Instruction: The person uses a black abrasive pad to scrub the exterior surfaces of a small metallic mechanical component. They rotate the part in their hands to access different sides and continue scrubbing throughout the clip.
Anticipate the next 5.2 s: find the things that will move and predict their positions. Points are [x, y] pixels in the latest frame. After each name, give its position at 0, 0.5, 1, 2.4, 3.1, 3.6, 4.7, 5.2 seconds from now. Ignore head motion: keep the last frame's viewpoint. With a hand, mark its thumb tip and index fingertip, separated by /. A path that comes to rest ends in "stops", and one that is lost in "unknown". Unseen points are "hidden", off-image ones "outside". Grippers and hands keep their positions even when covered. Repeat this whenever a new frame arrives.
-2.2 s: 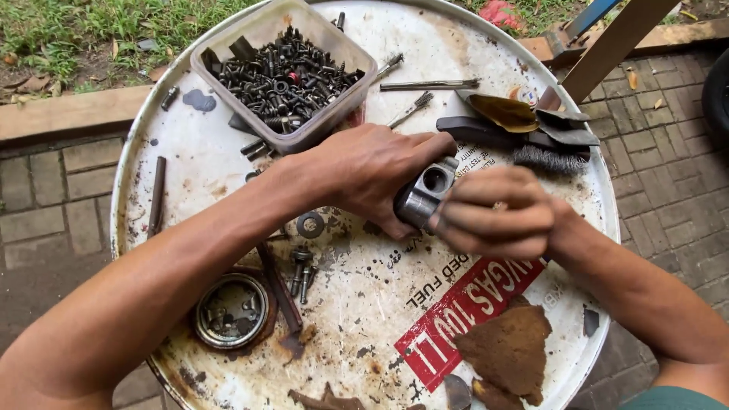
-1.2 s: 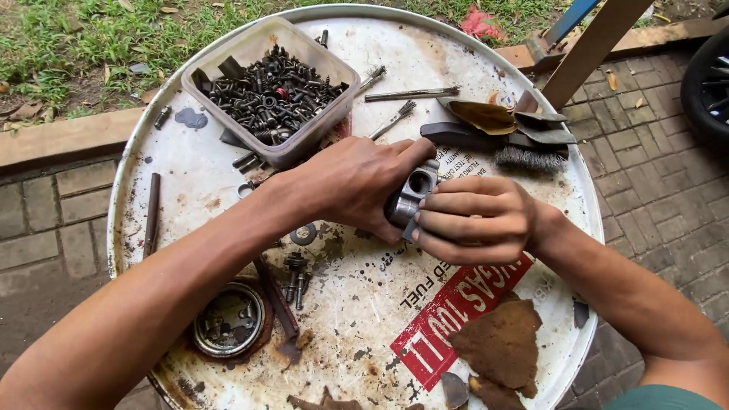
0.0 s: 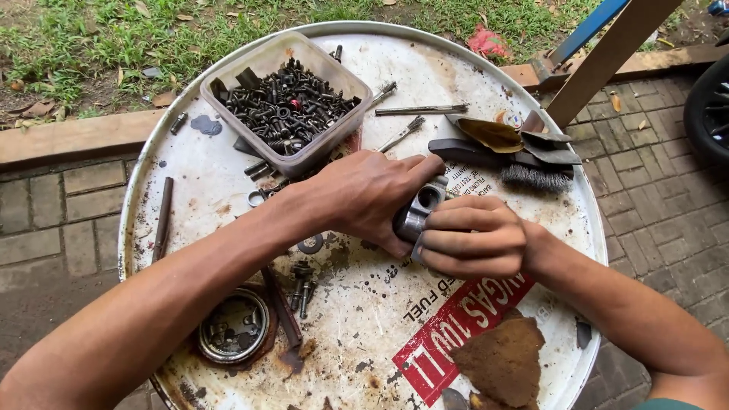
left hand: [409, 250]/[419, 186] [412, 247]/[418, 186] [407, 242]/[419, 187] [407, 243]/[417, 189] [409, 241]/[426, 181] [409, 249]/[422, 182] [404, 236]/[424, 181] [403, 243]/[430, 178]

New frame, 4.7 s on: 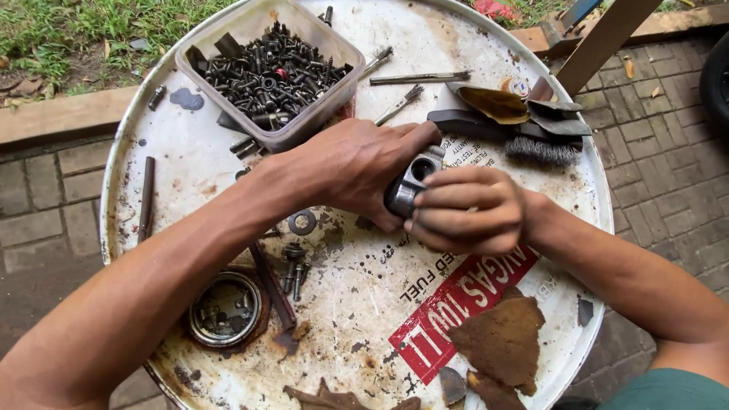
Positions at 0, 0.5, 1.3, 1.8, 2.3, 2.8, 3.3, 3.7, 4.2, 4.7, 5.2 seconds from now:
black abrasive pad: hidden hidden [578, 99] [558, 44] [466, 169] [450, 191] [452, 189] [451, 192] [519, 133] [447, 191] [431, 193]
left hand: [399, 215]/[420, 157] [399, 223]/[426, 153] [405, 227]/[422, 154] [413, 231]/[386, 175] [423, 228]/[395, 162] [425, 230]/[396, 169] [421, 235]/[401, 162] [419, 235]/[406, 156] [411, 231]/[402, 161] stops
right hand: [406, 220]/[409, 230] [424, 223]/[413, 222] [562, 106]/[558, 99] [564, 79]/[539, 41] [471, 194]/[448, 117] [446, 211]/[442, 166] [450, 211]/[453, 183] [441, 206]/[435, 180] [504, 153]/[496, 129] [439, 214]/[446, 185] [430, 209]/[435, 186]

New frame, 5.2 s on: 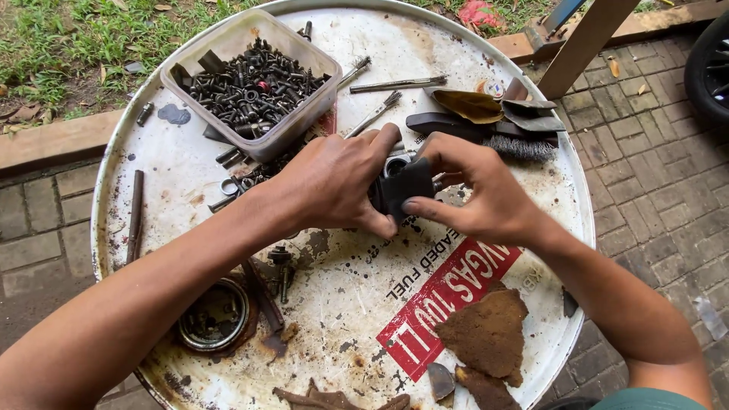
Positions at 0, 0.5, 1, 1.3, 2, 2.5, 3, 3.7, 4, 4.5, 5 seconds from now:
metal pump head with shaft: [393, 178] [395, 183] [400, 185] [395, 184] [396, 183] [397, 186] [396, 185] [394, 187] [394, 185] [393, 196] [401, 185]
black abrasive pad: [407, 188] [421, 185] [435, 176] [426, 186] [424, 190] [430, 187] [426, 188] [428, 181] [427, 182] [401, 186] [460, 166]
right hand: [406, 203]/[410, 181] [416, 207]/[413, 168] [419, 193]/[416, 173] [413, 197]/[424, 188] [409, 204]/[424, 200] [417, 202]/[430, 201] [415, 206]/[423, 197] [424, 199]/[418, 182] [422, 198]/[415, 177] [401, 197]/[401, 171] [440, 177]/[436, 156]

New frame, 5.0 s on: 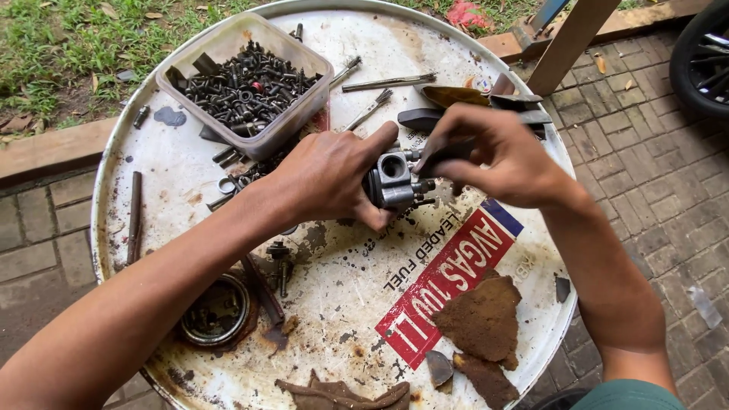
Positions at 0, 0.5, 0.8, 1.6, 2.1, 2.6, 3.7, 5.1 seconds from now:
metal pump head with shaft: [394, 180] [384, 185] [378, 180] stops
black abrasive pad: [449, 158] [412, 164] [409, 176] [378, 218] [371, 223] [437, 100] [451, 118] hidden
left hand: [396, 221]/[383, 154] [375, 225]/[384, 134] [384, 230]/[381, 156] [362, 231]/[372, 155] [361, 238]/[375, 154] [368, 233]/[375, 156] [368, 226]/[371, 154] [366, 226]/[372, 152]
right hand: [431, 170]/[426, 150] [431, 196]/[386, 145] [409, 191]/[403, 174] [383, 227]/[384, 230] [374, 233]/[381, 238] [438, 102]/[438, 107] [429, 116]/[428, 112] [388, 217]/[394, 222]

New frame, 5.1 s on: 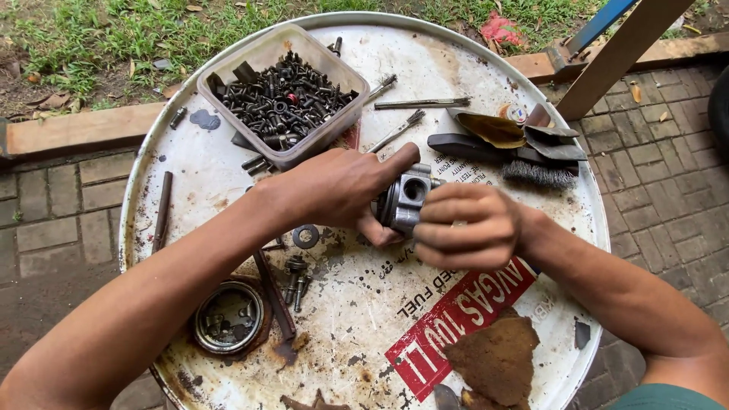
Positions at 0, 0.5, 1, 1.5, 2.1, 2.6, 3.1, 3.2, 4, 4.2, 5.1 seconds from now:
metal pump head with shaft: [408, 200] [409, 198] [407, 195] [412, 198] [418, 203] [410, 204] [415, 195] [415, 194] [414, 202] [414, 205] [377, 208]
black abrasive pad: hidden hidden hidden [500, 95] [450, 131] [471, 127] [473, 122] [464, 132] [502, 143] [454, 202] [389, 200]
left hand: [387, 249]/[401, 175] [400, 245]/[412, 158] [400, 245]/[408, 165] [401, 250]/[395, 170] [438, 205]/[442, 158] [430, 177]/[429, 173] [418, 196]/[413, 143] [419, 199]/[413, 152] [472, 162]/[448, 170] [461, 136]/[466, 162] [418, 169]/[435, 120]
right hand: [411, 245]/[417, 251] [414, 245]/[422, 250] [415, 245]/[421, 247] [497, 103]/[499, 117] [446, 146]/[446, 149] [457, 157]/[462, 146] [476, 133]/[466, 118] [462, 160]/[455, 135] [502, 167]/[505, 111] [450, 207]/[423, 167] [384, 217]/[386, 182]

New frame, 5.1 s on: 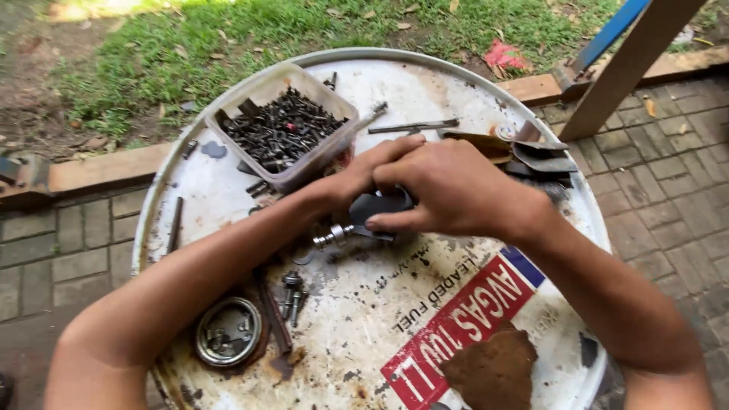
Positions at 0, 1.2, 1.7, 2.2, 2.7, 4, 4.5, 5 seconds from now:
metal pump head with shaft: [370, 223] [387, 226] [395, 223] [378, 223] [381, 225] [387, 220] [387, 227] [382, 227]
black abrasive pad: [377, 213] [406, 226] [419, 219] [394, 218] [402, 220] [396, 231] [411, 228] [403, 224]
left hand: [405, 184]/[421, 140] [420, 156]/[454, 163] [435, 148]/[426, 198] [435, 156]/[425, 189] [432, 154]/[413, 191] [434, 166]/[434, 194] [437, 161]/[428, 194] [429, 171]/[443, 189]
right hand: [372, 229]/[374, 197] [406, 241]/[395, 209] [417, 235]/[407, 214] [393, 238]/[409, 211] [407, 241]/[408, 214] [396, 256]/[398, 217] [416, 244]/[416, 226] [404, 243]/[408, 218]

